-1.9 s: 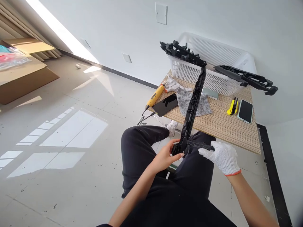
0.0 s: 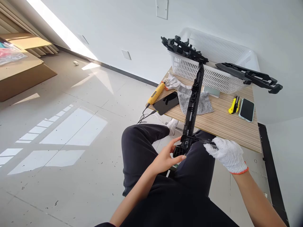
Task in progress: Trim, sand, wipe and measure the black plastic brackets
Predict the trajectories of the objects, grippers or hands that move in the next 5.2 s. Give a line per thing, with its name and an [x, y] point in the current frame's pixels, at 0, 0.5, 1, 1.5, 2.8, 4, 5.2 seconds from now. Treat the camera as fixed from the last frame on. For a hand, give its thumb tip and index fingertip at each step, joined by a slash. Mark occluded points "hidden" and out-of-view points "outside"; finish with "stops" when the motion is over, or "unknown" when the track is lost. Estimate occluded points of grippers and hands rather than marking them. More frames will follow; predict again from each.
long black plastic bracket: [192, 110] [190, 110] [191, 110] [190, 109] [189, 108] [224, 59] [219, 64]
black caliper: [205, 141] [232, 123] [218, 108] [228, 116] stops
yellow and black utility knife: [234, 105] [234, 105] [234, 105] [234, 105] [232, 101] [223, 114] [217, 116]
left hand: [184, 156]/[181, 138] [181, 152]/[179, 137] [181, 153]/[180, 138] [180, 153]/[178, 139] [180, 151]/[176, 136] [206, 102]/[202, 100] [194, 92]/[203, 102]
right hand: [206, 143]/[216, 147] [230, 132]/[237, 121] [214, 113]/[214, 106] [211, 97]/[213, 90] [230, 103]/[238, 100] [227, 117]/[226, 117] [217, 118]/[220, 114]

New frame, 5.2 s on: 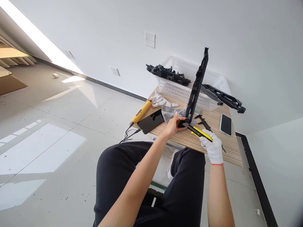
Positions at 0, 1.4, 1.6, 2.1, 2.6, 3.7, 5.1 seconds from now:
long black plastic bracket: [196, 88] [196, 90] [194, 91] [195, 91] [197, 94] [201, 93] [206, 92]
left hand: [178, 111]/[187, 119] [184, 118]/[186, 118] [183, 118]/[185, 118] [180, 115]/[185, 118] [180, 116]/[184, 118] [182, 118]/[184, 119] [180, 117]/[180, 121]
right hand: [200, 135]/[203, 130] [198, 135]/[198, 133] stops

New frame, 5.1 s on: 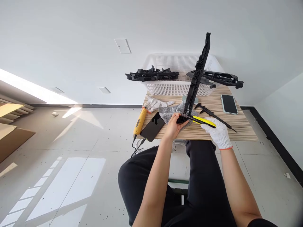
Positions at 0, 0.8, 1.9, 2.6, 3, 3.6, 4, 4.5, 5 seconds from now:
long black plastic bracket: [196, 79] [188, 77] [188, 79] [187, 80] [182, 82] [182, 94] [182, 97] [180, 99] [178, 98]
yellow and black utility knife: [203, 121] [204, 120] [200, 125] [205, 119] [209, 116] [209, 116] [209, 117] [207, 121] [205, 123]
left hand: [178, 113]/[180, 117] [177, 113]/[177, 115] [178, 116]/[182, 111] [182, 114]/[181, 111] [180, 114]/[182, 110] [189, 117]/[187, 122] [185, 114]/[187, 122] [181, 113]/[184, 116] [179, 112]/[183, 114]
right hand: [202, 126]/[203, 120] [202, 124]/[203, 119] [200, 127]/[201, 121] [206, 122]/[208, 118] [210, 120]/[212, 119] [209, 121]/[211, 119] [209, 121]/[212, 119] [205, 128]/[205, 118] unknown

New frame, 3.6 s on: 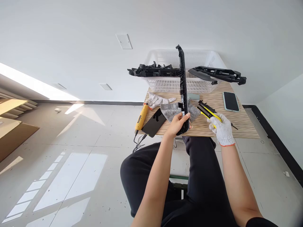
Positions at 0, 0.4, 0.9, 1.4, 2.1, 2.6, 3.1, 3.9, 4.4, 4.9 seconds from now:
yellow and black utility knife: [210, 113] [210, 114] [208, 118] [206, 120] [204, 122] [207, 119] stops
left hand: [190, 113]/[188, 118] [186, 110]/[188, 118] [182, 109]/[185, 112] stops
right hand: [210, 118]/[212, 116] [210, 117]/[213, 116] [206, 124]/[206, 115] unknown

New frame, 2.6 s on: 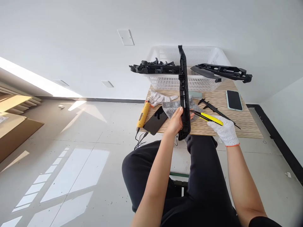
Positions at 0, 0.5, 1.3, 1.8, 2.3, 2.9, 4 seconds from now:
left hand: [184, 106]/[187, 108] [184, 107]/[187, 109] [184, 107]/[186, 109] [184, 107]/[185, 110] [184, 107]/[186, 110] [184, 107]/[186, 110] [193, 117]/[186, 111]

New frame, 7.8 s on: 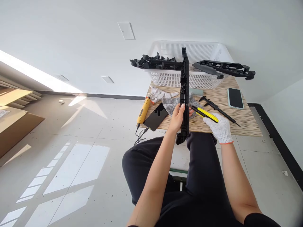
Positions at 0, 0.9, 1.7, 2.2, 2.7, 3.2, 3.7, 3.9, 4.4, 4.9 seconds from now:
long black plastic bracket: [185, 96] [184, 96] [178, 110] [181, 109] [184, 110] stops
left hand: [184, 103]/[186, 106] [183, 103]/[185, 107] [177, 101]/[181, 109] [177, 103]/[183, 103] [183, 104]/[187, 105] stops

